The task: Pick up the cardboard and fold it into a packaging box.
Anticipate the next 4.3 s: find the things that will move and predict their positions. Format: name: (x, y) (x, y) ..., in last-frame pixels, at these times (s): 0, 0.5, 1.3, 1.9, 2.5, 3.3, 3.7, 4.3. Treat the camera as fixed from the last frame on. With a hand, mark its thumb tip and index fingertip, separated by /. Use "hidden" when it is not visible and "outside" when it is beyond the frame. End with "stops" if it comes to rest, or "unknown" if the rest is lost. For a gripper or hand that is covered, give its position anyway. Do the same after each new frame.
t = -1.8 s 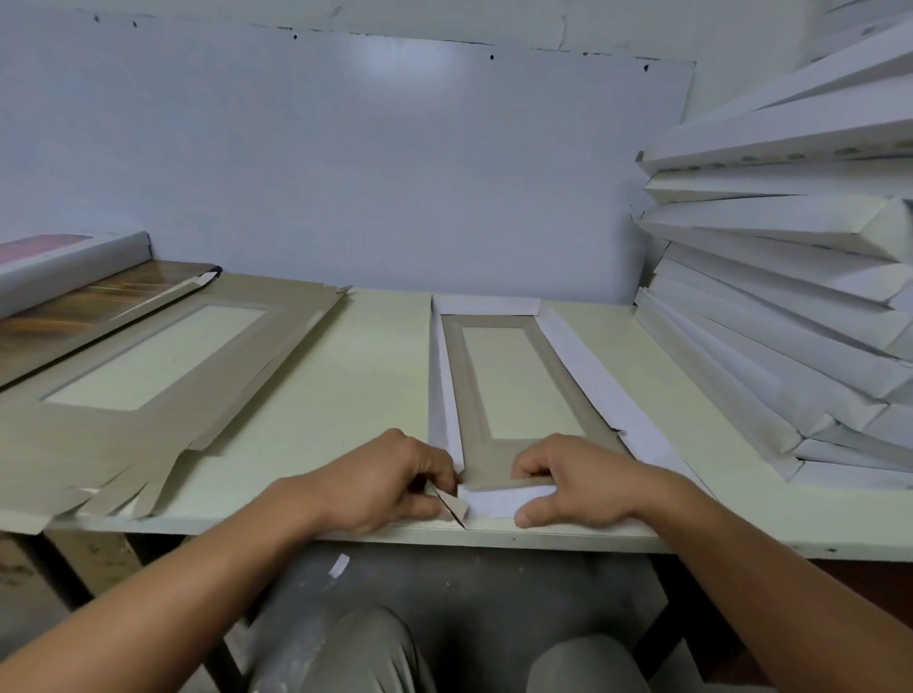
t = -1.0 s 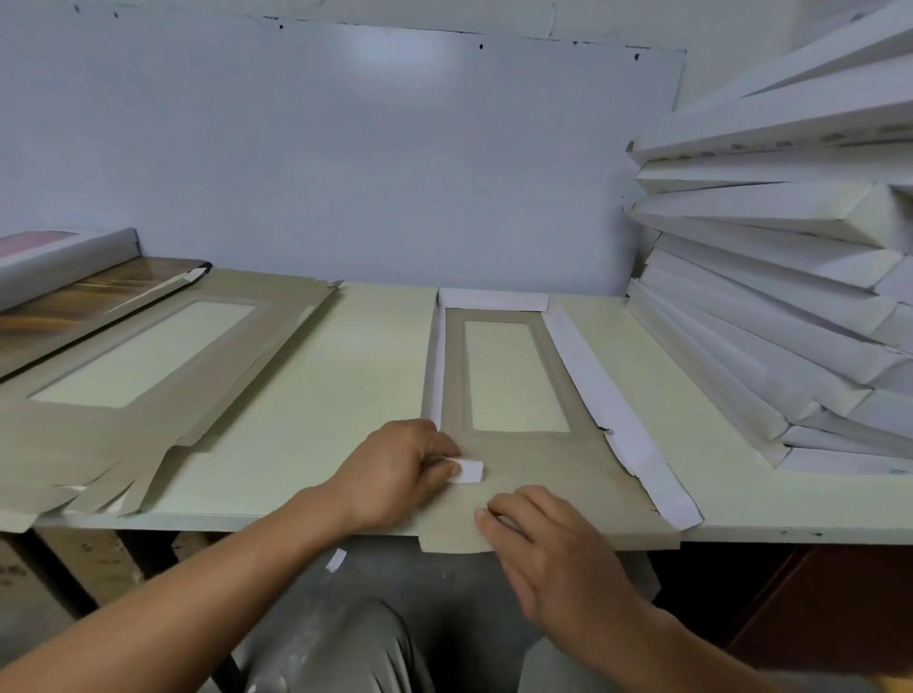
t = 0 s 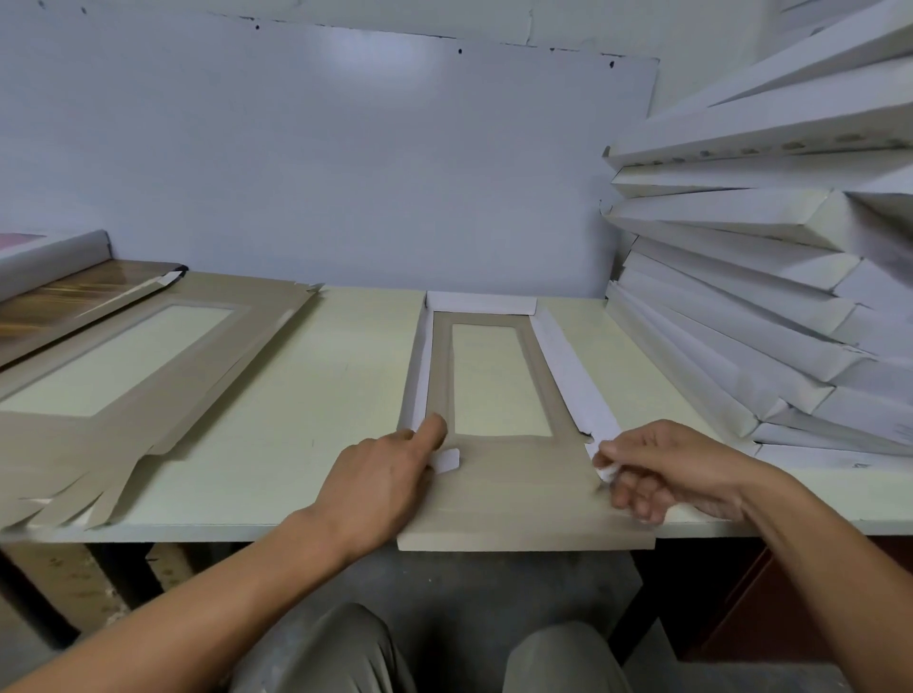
white windowed cardboard box: (506, 403) (496, 395) (499, 392) (491, 387) (494, 385) (489, 382) (492, 340) hidden
left hand: (421, 461)/(423, 449) (450, 559)/(428, 485) (449, 443)/(416, 469) (431, 431)/(422, 445) (446, 424)/(416, 457) (465, 462)/(431, 480) (389, 426)/(383, 393) (412, 440)/(419, 450)
right hand: (595, 460)/(600, 477) (590, 463)/(589, 460) (601, 470)/(604, 479) (567, 443)/(571, 436) (566, 459)/(560, 473) (585, 513)/(551, 444) (611, 314)/(592, 305) unknown

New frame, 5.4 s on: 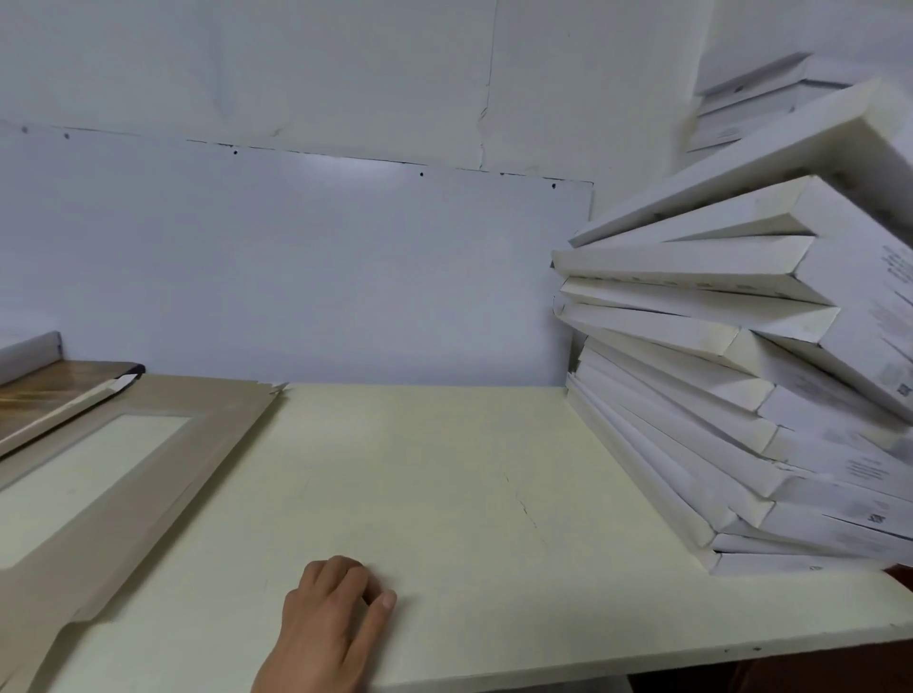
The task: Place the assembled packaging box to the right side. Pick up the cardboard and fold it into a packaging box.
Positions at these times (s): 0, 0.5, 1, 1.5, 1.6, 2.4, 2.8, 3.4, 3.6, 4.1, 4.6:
brown and white windowed cardboard sheet: (88, 483) (88, 483) (42, 493) (122, 492) (177, 490) (398, 530) (400, 528) (398, 538) (400, 551) stops

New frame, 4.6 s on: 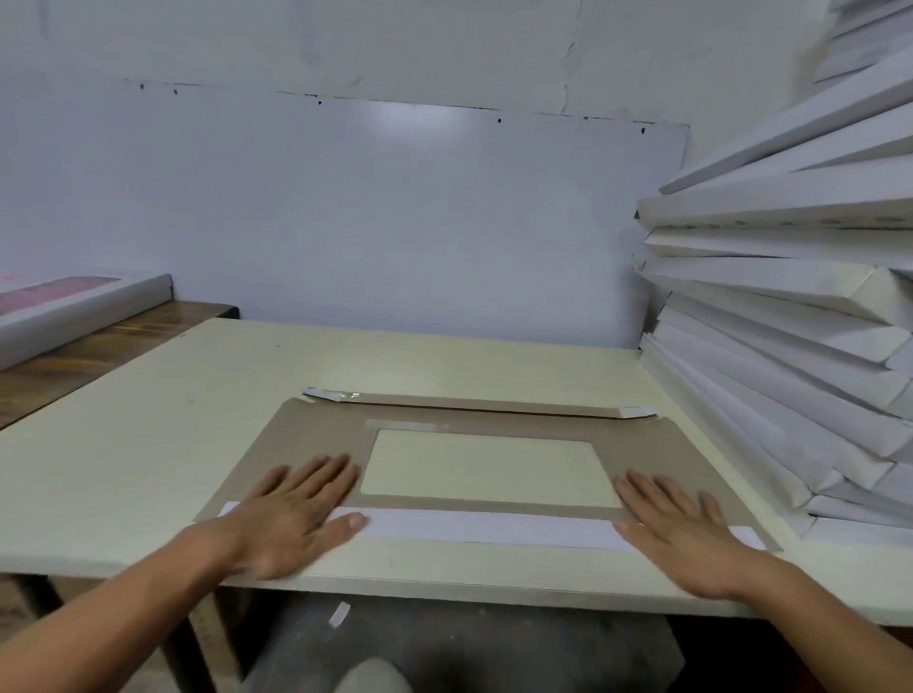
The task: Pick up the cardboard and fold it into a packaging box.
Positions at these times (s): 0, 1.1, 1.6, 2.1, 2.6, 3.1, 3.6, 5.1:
brown and white windowed cardboard sheet: (486, 470) (445, 465) (439, 469) (432, 473) (436, 474) (443, 466) (462, 465) (499, 466)
left hand: (358, 518)/(356, 458) (431, 658)/(437, 585) (447, 596)/(449, 563) (456, 605)/(443, 580) (428, 609)/(437, 584) (374, 626)/(411, 549) (455, 508)/(466, 418) (405, 527)/(427, 460)
right hand: (619, 519)/(612, 475) (575, 485)/(577, 456) (612, 479)/(601, 490) (615, 476)/(600, 484) (605, 486)/(592, 482) (586, 504)/(581, 458) (471, 517)/(515, 584) (538, 481)/(516, 476)

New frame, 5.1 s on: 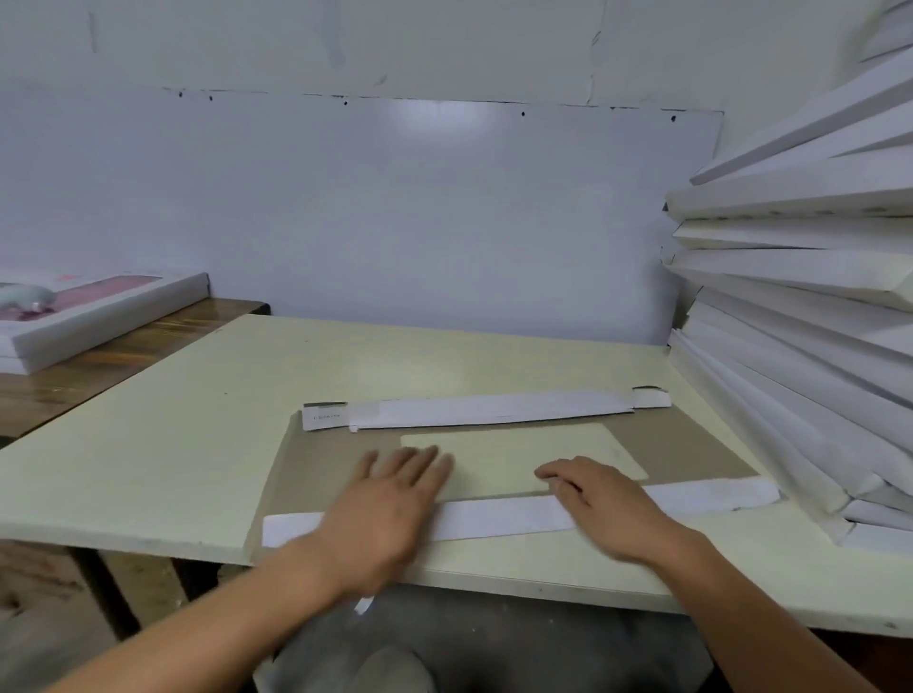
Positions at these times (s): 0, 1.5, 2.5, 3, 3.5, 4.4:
brown and white windowed cardboard sheet: (516, 460) (484, 455) (486, 456) (489, 451) (467, 428) (433, 410)
left hand: (422, 516)/(445, 452) (303, 456)/(258, 458) (328, 393)/(318, 391) (322, 380)/(311, 383) (302, 393)/(288, 400) (321, 426)/(340, 398)
right hand: (556, 476)/(534, 471) (661, 481)/(655, 479) (609, 505)/(610, 492) (273, 578)/(301, 571) (327, 537)/(330, 543) (456, 490)/(455, 462)

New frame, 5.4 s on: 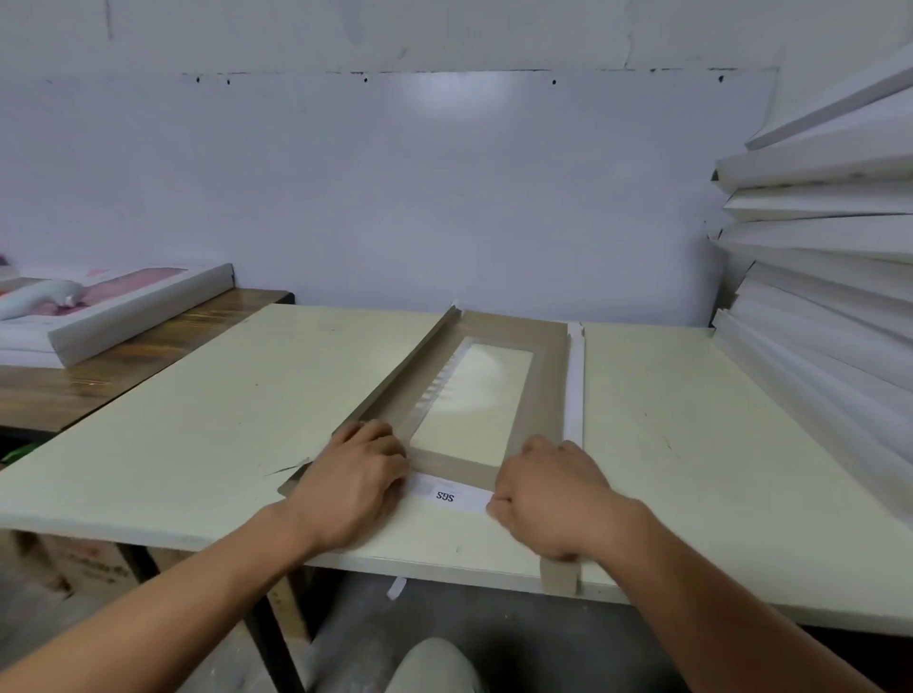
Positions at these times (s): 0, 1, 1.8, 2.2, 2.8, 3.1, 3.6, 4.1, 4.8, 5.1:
brown and white windowed cardboard sheet: (474, 407) (475, 416) (490, 425) (487, 426) (483, 421) (487, 412) stops
left hand: (397, 476)/(400, 482) (321, 484)/(339, 471) (393, 483)/(383, 492) (409, 491)/(400, 500) (429, 537)/(413, 498) (411, 531)/(428, 496) (414, 453)/(389, 474) (421, 440)/(399, 460) (440, 445)/(420, 455) (485, 497)/(483, 497)
right hand: (490, 494)/(526, 512) (428, 578)/(393, 543) (592, 531)/(591, 507) (603, 502)/(606, 511) (568, 486)/(570, 497) (574, 496)/(583, 496) (574, 467)/(628, 490) (567, 456)/(596, 483) (544, 490)/(560, 504) (544, 488)/(571, 512)

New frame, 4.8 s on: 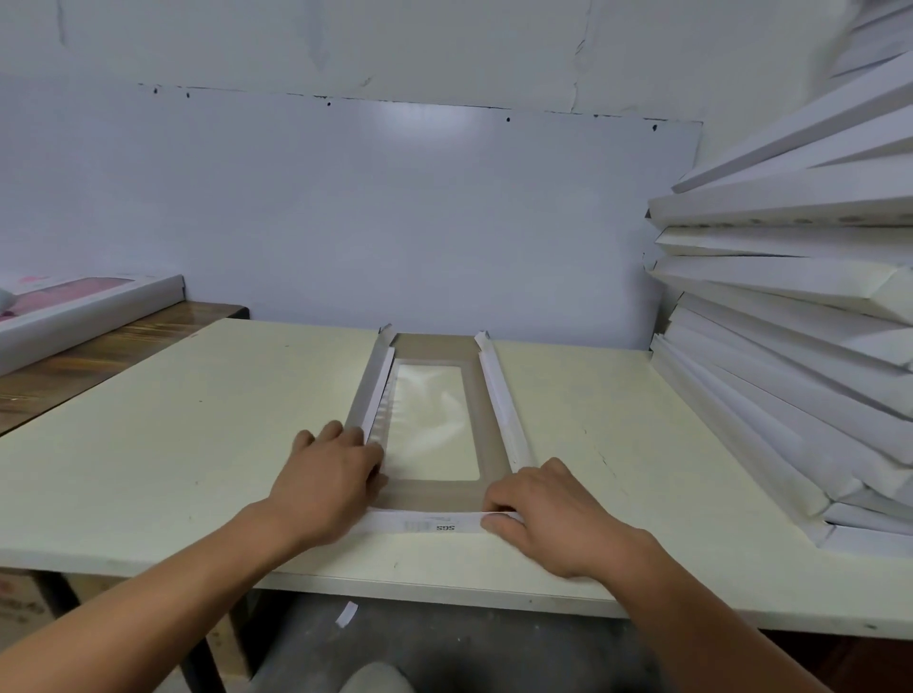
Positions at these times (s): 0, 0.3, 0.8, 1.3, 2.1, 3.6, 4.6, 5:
brown and white windowed cardboard sheet: (432, 423) (430, 425) (429, 430) (429, 428) (433, 428) (427, 438) (435, 471) (433, 448)
left hand: (384, 462)/(364, 471) (424, 511)/(423, 512) (430, 521)/(420, 520) (430, 525)/(420, 525) (426, 536)/(418, 533) (449, 558)/(471, 541) (206, 512)/(264, 505) (402, 541)/(436, 500)
right hand: (483, 504)/(498, 518) (483, 502)/(508, 524) (483, 507)/(494, 524) (502, 524)/(493, 521) (506, 525)/(490, 519) (513, 548)/(482, 536) (593, 505)/(590, 510) (502, 523)/(530, 529)

